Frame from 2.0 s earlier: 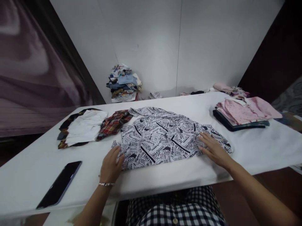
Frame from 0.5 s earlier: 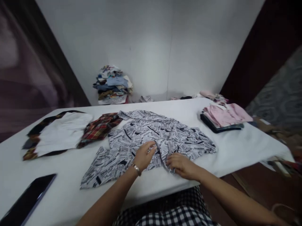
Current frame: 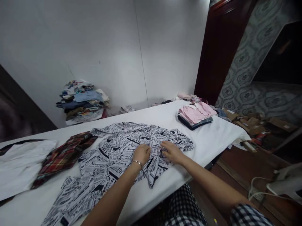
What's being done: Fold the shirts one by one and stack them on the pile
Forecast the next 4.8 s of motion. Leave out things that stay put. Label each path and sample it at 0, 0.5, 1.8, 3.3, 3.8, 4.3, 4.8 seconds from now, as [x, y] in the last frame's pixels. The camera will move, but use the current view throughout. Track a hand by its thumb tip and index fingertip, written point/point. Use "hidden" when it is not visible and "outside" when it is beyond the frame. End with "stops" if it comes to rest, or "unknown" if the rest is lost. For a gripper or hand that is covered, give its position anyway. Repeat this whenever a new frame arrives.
black-and-white newspaper-print shirt: [125, 151] [138, 155] [134, 152] [140, 153] [142, 153] [135, 153] [131, 153]
left hand: [150, 148]/[150, 152] [111, 170]/[112, 168] [80, 139]/[82, 133] [62, 216]/[73, 210] [89, 187]/[92, 183] [106, 185]/[107, 177] [113, 169]/[115, 165]
right hand: [163, 153]/[160, 146] [165, 153]/[166, 145] [175, 138]/[170, 135] [173, 155]/[173, 155] [174, 155]/[173, 155] [174, 155]/[169, 156] [184, 143]/[182, 144]

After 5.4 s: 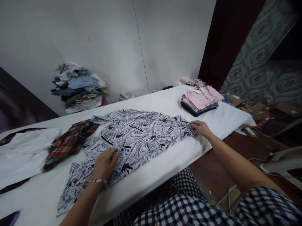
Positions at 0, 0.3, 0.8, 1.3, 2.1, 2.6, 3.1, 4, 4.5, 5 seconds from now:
black-and-white newspaper-print shirt: [134, 139] [134, 139] [135, 139] [143, 138] [142, 140] [140, 141] [140, 142] [138, 142] [136, 146] [133, 146]
left hand: [119, 154]/[119, 151] [122, 160]/[123, 155] [118, 160]/[119, 152] [119, 164]/[116, 154] [90, 143]/[88, 144] [85, 137]/[86, 140] [102, 126]/[100, 129] [107, 143]/[103, 138] unknown
right hand: [191, 125]/[189, 125] [191, 128]/[188, 128] [184, 129]/[182, 127] [169, 146]/[166, 135] [143, 144]/[142, 136] [144, 144]/[143, 136] [144, 144]/[142, 137] [144, 144]/[142, 136] [126, 121]/[127, 121] [122, 109]/[122, 111]

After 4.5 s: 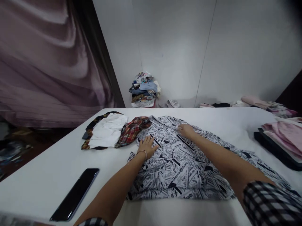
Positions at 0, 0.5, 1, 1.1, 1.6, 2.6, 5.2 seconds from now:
black-and-white newspaper-print shirt: [182, 160] [177, 158] [188, 159] [188, 161] [192, 161] [205, 170] [203, 165]
right hand: [178, 129]/[178, 128] [177, 115]/[176, 117] [200, 168]/[191, 164] [207, 157]/[199, 153] [193, 153]/[189, 143] unknown

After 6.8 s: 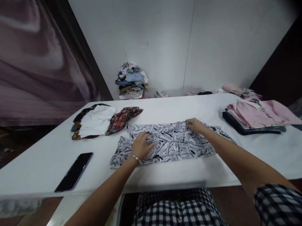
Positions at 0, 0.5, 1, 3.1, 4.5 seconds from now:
black-and-white newspaper-print shirt: [171, 143] [176, 143] [176, 142] [166, 146] [174, 142]
left hand: [155, 143]/[150, 136] [142, 134]/[142, 136] [137, 129]/[135, 129] unknown
right hand: [188, 125]/[185, 121] [189, 124]/[187, 124] [182, 128]/[181, 127] [200, 121]/[200, 122] [193, 142]/[191, 141]

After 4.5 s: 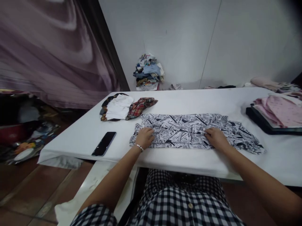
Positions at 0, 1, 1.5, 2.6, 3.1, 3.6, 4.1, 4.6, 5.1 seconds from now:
left hand: [154, 136]/[154, 132] [159, 135]/[159, 132] [159, 134]/[160, 133] [187, 132]/[191, 129] [181, 133]/[181, 132] [141, 125]/[140, 124] [133, 128]/[134, 130] [141, 120]/[140, 120] [141, 115]/[141, 119]
right hand: [206, 134]/[204, 133] [224, 135]/[221, 133] [230, 133]/[226, 132] [191, 138]/[191, 135] [188, 137]/[187, 129] [189, 138]/[187, 129] [190, 138]/[189, 130] [172, 134]/[172, 126] [166, 139]/[164, 132]

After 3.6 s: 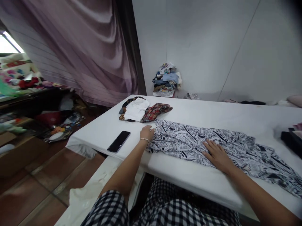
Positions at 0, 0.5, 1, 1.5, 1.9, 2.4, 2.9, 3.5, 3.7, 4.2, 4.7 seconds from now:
black-and-white newspaper-print shirt: [205, 146] [201, 145] [198, 145] [199, 144] [199, 145] [198, 142] [204, 142] [226, 148] [227, 149] [225, 147] [224, 148]
left hand: [155, 130]/[153, 128] [146, 131]/[147, 133] [155, 124]/[153, 125] [155, 120]/[154, 123] [157, 123]/[153, 127] unknown
right hand: [203, 153]/[202, 143] [204, 154]/[204, 144] [185, 145]/[185, 136] [177, 149]/[177, 141] [175, 141]/[176, 132] [167, 138]/[171, 129] [173, 131]/[174, 124] [210, 131]/[199, 129] [208, 130]/[198, 128] [216, 133]/[211, 131] [209, 161]/[210, 154]

